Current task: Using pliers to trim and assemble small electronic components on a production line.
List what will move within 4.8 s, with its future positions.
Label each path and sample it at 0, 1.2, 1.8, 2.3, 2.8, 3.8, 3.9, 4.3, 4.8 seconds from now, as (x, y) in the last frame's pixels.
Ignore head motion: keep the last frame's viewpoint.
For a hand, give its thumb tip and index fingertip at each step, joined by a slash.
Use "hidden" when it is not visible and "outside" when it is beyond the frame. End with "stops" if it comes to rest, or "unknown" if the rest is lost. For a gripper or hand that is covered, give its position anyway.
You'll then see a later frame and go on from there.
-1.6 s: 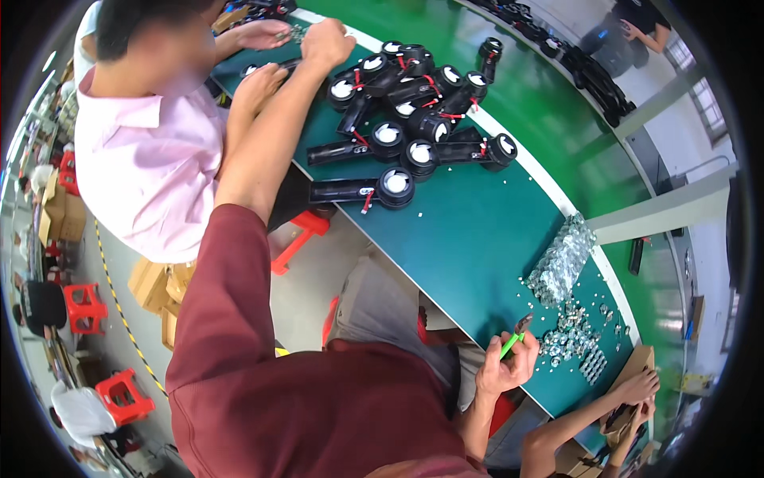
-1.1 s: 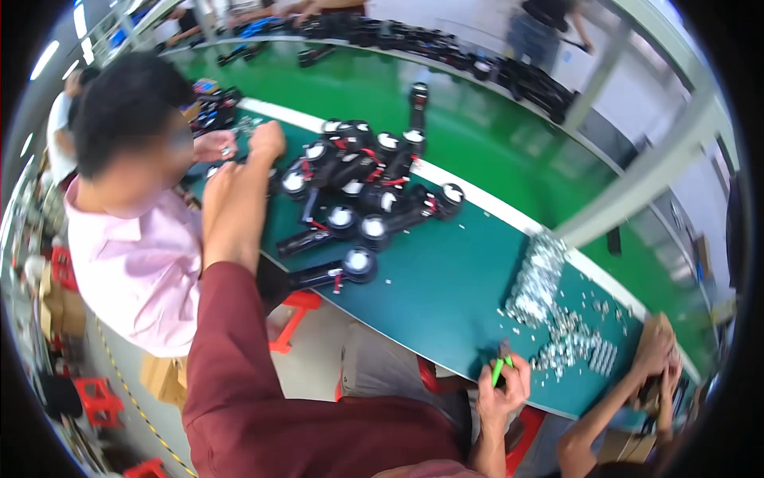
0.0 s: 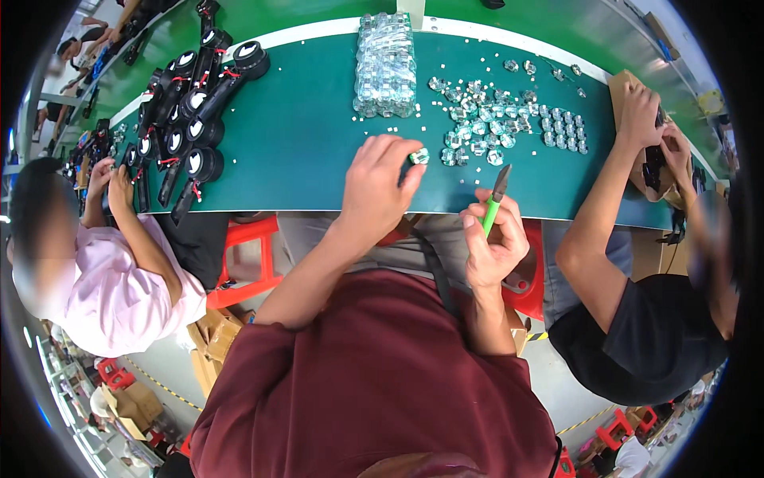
green-handled cutting pliers: (494, 201) (418, 178) (386, 193) (402, 220) (390, 224) (389, 224) (389, 224) (388, 230) (385, 234)
small round circuit board: (419, 157) (389, 209) (377, 209) (331, 197) (329, 200) (333, 202) (334, 203) (332, 213) (332, 220)
left hand: (420, 169)/(418, 150) (385, 218)/(383, 195) (371, 226)/(370, 198) (330, 216)/(322, 187) (332, 223)/(317, 191) (335, 222)/(323, 194) (335, 222)/(324, 195) (334, 224)/(322, 200) (330, 227)/(324, 207)
right hand: (469, 215)/(473, 210) (396, 211)/(397, 200) (384, 217)/(389, 207) (406, 247)/(398, 228) (416, 248)/(398, 228) (414, 249)/(397, 229) (416, 248)/(399, 231) (409, 254)/(393, 236) (406, 257)/(390, 239)

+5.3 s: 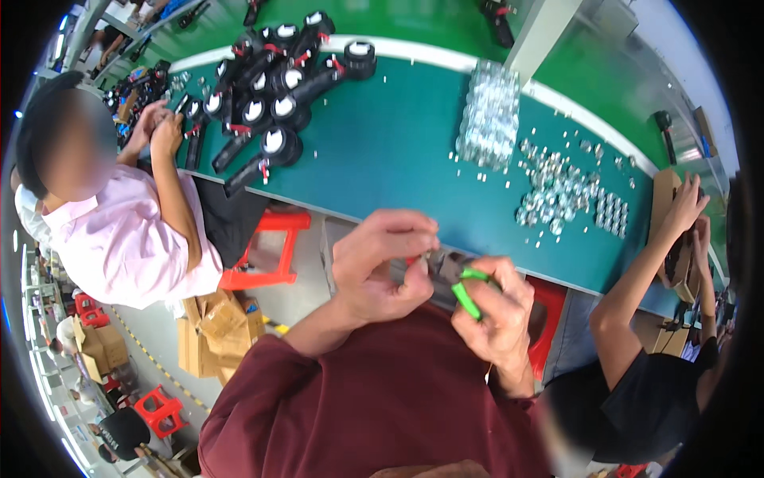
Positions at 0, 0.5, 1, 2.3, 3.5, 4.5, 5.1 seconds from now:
green-handled cutting pliers: (455, 272) (455, 281) (447, 282) (443, 285) (442, 284) (521, 264) (483, 212)
small round circuit board: (425, 255) (425, 261) (416, 260) (408, 265) (407, 262) (350, 234) (354, 208)
left hand: (416, 258)/(424, 244) (419, 262)/(426, 246) (412, 266)/(415, 246) (401, 271)/(402, 252) (397, 269)/(402, 252) (350, 246)/(345, 222) (355, 229)/(339, 204)
right hand: (466, 304)/(462, 285) (465, 305)/(461, 287) (463, 306)/(456, 289) (454, 309)/(450, 293) (455, 308)/(448, 292) (506, 288)/(505, 263) (486, 242)/(482, 220)

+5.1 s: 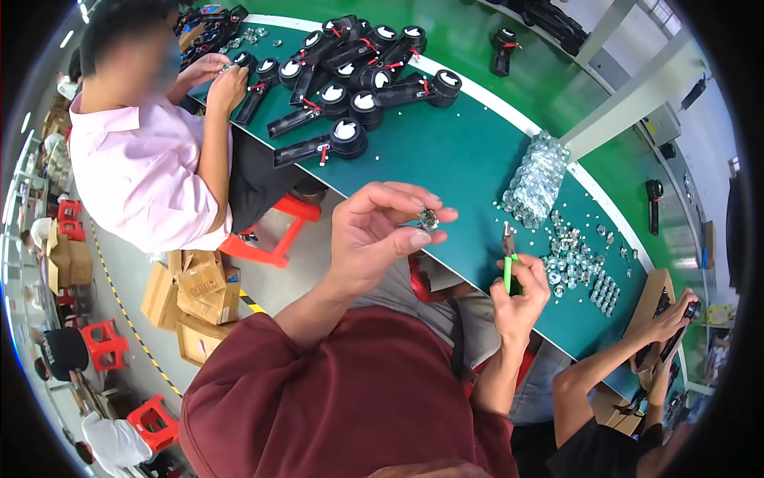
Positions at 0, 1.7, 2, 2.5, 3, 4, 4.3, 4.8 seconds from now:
green-handled cutting pliers: (509, 256) (508, 260) (506, 258) (501, 254) (518, 264) (553, 282) (547, 284) (528, 290)
small round circuit board: hidden hidden hidden hidden hidden (532, 247) (525, 244) (502, 240)
left hand: (421, 237)/(415, 211) (283, 37)/(284, 37) (288, 37)/(290, 38) (318, 0)/outside (507, 188)/(513, 176) (528, 253)/(540, 242) (524, 250)/(532, 235) (500, 254)/(504, 229)
right hand: (503, 282)/(505, 263) (496, 279)/(507, 265) (494, 277)/(505, 265) (491, 272)/(502, 260) (500, 277)/(516, 264) (531, 295)/(543, 279) (527, 296)/(539, 281) (508, 309)/(518, 286)

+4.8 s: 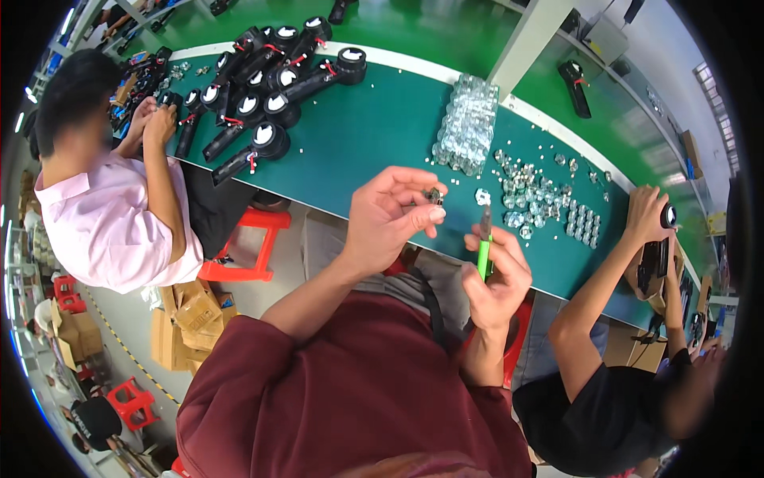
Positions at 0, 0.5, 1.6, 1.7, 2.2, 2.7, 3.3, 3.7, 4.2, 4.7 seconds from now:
green-handled cutting pliers: (485, 241) (458, 254) (455, 260) (455, 259) (464, 260) (457, 258) (481, 241) (466, 225) (457, 227) (493, 257)
small round circuit board: (434, 196) (425, 202) (426, 221) (426, 224) (428, 217) (421, 213) (277, 101) hidden hidden hidden
left hand: (436, 210)/(433, 184) (419, 220)/(424, 186) (435, 243)/(426, 206) (433, 248)/(425, 210) (414, 212)/(433, 209) (400, 196)/(417, 211) (279, 103)/(267, 95) (192, 70)/(192, 63) (184, 72)/(184, 70) (426, 174)/(434, 159)
right hand: (468, 267)/(472, 241) (453, 285)/(447, 257) (459, 293)/(456, 266) (461, 293)/(458, 266) (462, 289)/(460, 264) (460, 288)/(459, 263) (476, 267)/(478, 241) (460, 250)/(471, 229) (452, 242)/(462, 229) (480, 256)/(492, 245)

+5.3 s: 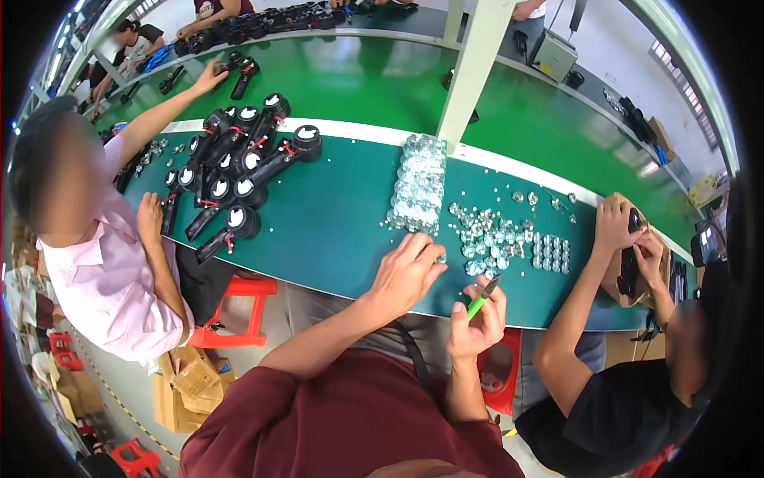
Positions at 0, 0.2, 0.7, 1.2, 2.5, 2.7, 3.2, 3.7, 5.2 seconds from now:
green-handled cutting pliers: (482, 296) (483, 290) (469, 289) (450, 290) (440, 290) (437, 293) (427, 279) (498, 273) (516, 307)
small round circuit board: (439, 258) (436, 272) (439, 298) (423, 300) (415, 302) (413, 304) (398, 287) hidden hidden
left hand: (440, 266)/(441, 251) (436, 281)/(440, 266) (432, 307)/(435, 289) (411, 305)/(414, 295) (407, 310)/(408, 285) (407, 312)/(404, 285) (393, 298)/(394, 274) (174, 144)/(172, 140) (459, 260)/(471, 248)
right hand: (459, 301)/(471, 289) (458, 297)/(469, 284) (444, 303)/(449, 292) (424, 305)/(431, 289) (415, 315)/(419, 301) (415, 318)/(417, 305) (418, 308)/(416, 295) (479, 285)/(481, 270) (490, 319)/(503, 300)

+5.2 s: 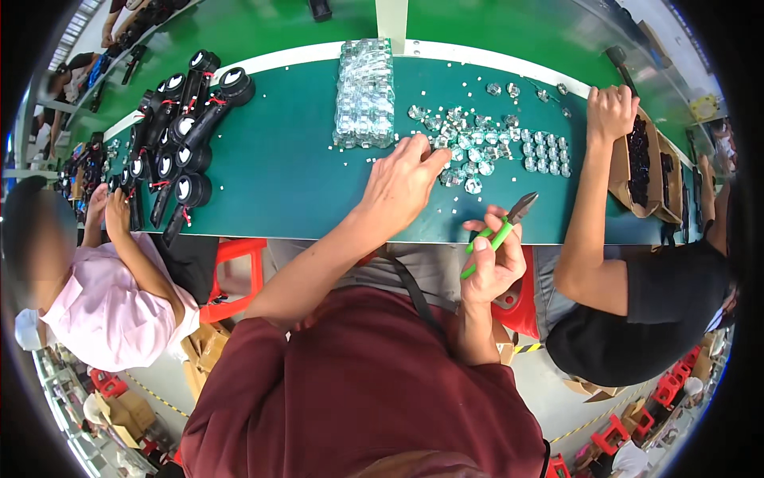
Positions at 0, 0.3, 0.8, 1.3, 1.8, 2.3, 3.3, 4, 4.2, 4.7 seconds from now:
green-handled cutting pliers: (510, 221) (505, 217) (433, 178) (408, 177) (392, 190) (397, 180) (381, 220) (363, 217) (362, 221) (385, 227)
small round circuit board: hidden (425, 160) (391, 193) (374, 204) (380, 209) (369, 207) (319, 215) (334, 228) (344, 233) (315, 224)
small round circuit board: hidden (436, 150) (406, 186) (389, 199) hidden hidden (392, 172) stops
left hand: (433, 171)/(444, 156) (414, 173)/(425, 162) (384, 210)/(391, 196) (377, 209)/(371, 186) (376, 210)/(383, 199) (359, 205)/(366, 196) (318, 231)/(310, 198) (327, 244)/(333, 213) (339, 247)/(342, 219) (315, 240)/(309, 214)
right hand: (479, 239)/(492, 215) (475, 235)/(487, 211) (422, 203)/(420, 191) (393, 207)/(400, 200) (382, 214)/(392, 205) (392, 208)/(390, 199) (373, 241)/(373, 225) (355, 238)/(356, 224) (360, 242)/(362, 231) (380, 250)/(374, 235)

